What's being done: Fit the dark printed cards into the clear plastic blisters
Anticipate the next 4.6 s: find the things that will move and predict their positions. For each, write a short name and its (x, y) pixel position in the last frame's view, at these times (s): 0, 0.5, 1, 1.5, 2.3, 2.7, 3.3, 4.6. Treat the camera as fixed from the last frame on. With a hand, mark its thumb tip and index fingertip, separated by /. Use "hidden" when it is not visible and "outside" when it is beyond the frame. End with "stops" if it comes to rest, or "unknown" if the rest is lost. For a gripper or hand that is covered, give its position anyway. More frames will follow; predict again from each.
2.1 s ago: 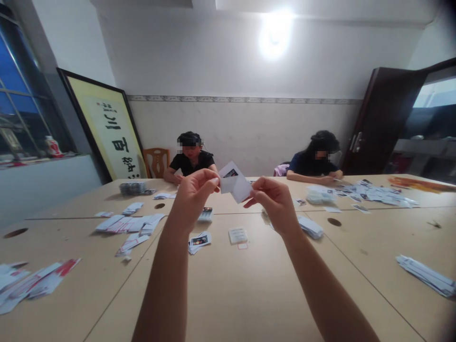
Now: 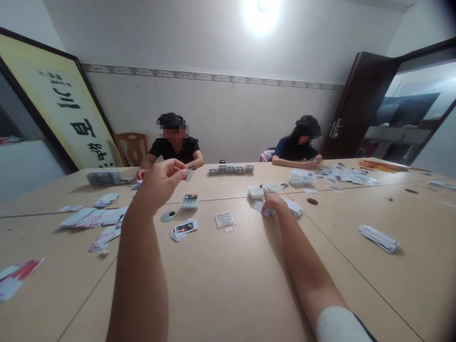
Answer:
dark printed label card: (189, 175) (191, 173) (196, 174) (213, 174) (239, 165) (254, 156) (229, 180) (243, 168)
left hand: (190, 171)/(187, 174) (188, 172)/(188, 172) (195, 171)/(194, 172) (211, 170)/(212, 174) (243, 184)/(249, 182) (231, 214)/(229, 205) (232, 216)/(228, 213) (231, 209)/(228, 205)
right hand: (259, 202)/(261, 200) (277, 192)/(278, 193) unknown

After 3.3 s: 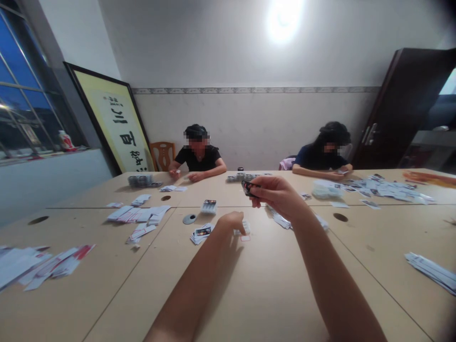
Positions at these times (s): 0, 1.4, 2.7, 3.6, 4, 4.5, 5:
dark printed label card: (249, 188) (263, 177) (277, 159) (266, 174) (264, 176) (258, 170) (252, 170)
clear plastic blister box: (243, 228) (245, 220) (241, 174) (244, 182) (244, 183) (242, 181) (240, 178)
left hand: (250, 224)/(246, 220) (249, 216)/(246, 212) (255, 178)/(258, 172) (245, 182)/(246, 184) (244, 181)/(243, 188) (231, 168)/(232, 165) (215, 156)/(219, 157)
right hand: (250, 189)/(249, 190) (263, 178)/(261, 176) (255, 170)/(278, 157) (249, 173)/(264, 173) (248, 174)/(262, 174) (254, 171)/(254, 173) (258, 170)/(248, 172)

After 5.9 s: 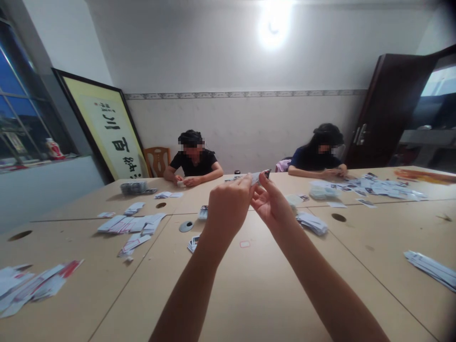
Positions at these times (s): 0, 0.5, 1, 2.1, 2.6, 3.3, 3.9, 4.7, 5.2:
dark printed label card: (265, 175) (273, 168) (283, 150) (260, 183) (265, 182) (274, 187) (277, 188) stops
clear plastic blister box: (253, 181) (247, 182) (246, 181) (252, 180) (256, 187) (263, 192) (267, 193) stops
left hand: (255, 183)/(250, 178) (252, 184)/(247, 166) (245, 177)/(236, 164) (252, 176)/(244, 168) (258, 176)/(253, 172) (258, 175)/(260, 172) (262, 178)/(261, 179) (263, 178)/(261, 174) (266, 177)/(260, 179)
right hand: (259, 172)/(261, 176) (260, 174)/(268, 166) (269, 168)/(286, 150) (259, 184)/(256, 186) (264, 180)/(262, 184) (268, 183)/(269, 190) (269, 184)/(271, 191) stops

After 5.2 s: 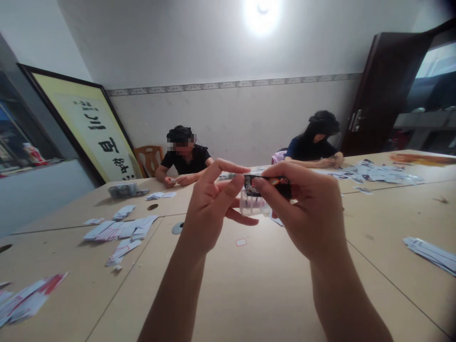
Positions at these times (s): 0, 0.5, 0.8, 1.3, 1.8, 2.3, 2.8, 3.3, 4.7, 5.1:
left hand: (251, 175)/(246, 177) (249, 175)/(243, 179) (245, 174)/(242, 179) (248, 174)/(243, 179) (248, 174)/(244, 177) (245, 175)/(242, 179) (245, 174)/(241, 180) (245, 176)/(242, 180) (249, 177)/(239, 179) (247, 176)/(237, 179)

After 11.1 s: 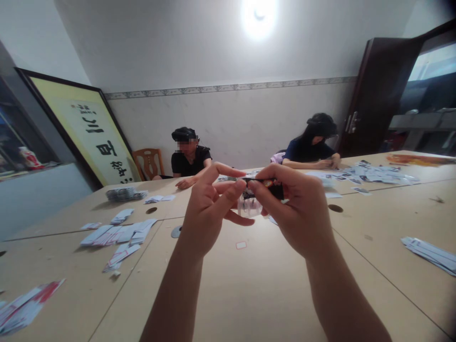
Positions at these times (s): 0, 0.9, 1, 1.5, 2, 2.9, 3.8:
dark printed label card: (262, 189) (258, 187) (257, 187) (255, 185) (248, 179) (239, 174) (243, 175)
clear plastic blister box: (252, 199) (248, 196) (247, 196) (245, 195) (245, 178) (237, 183) (242, 186)
left hand: (250, 181)/(243, 179) (254, 184)/(239, 180) (252, 183)/(239, 180) (254, 186)/(240, 182) (244, 177)/(237, 180) (231, 169)/(221, 172) (233, 172)/(226, 176)
right hand: (253, 185)/(255, 195) (250, 183)/(252, 192) (250, 183)/(251, 192) (246, 182)/(250, 190) (244, 173)/(244, 183) (243, 174)/(252, 181) (256, 168)/(262, 185)

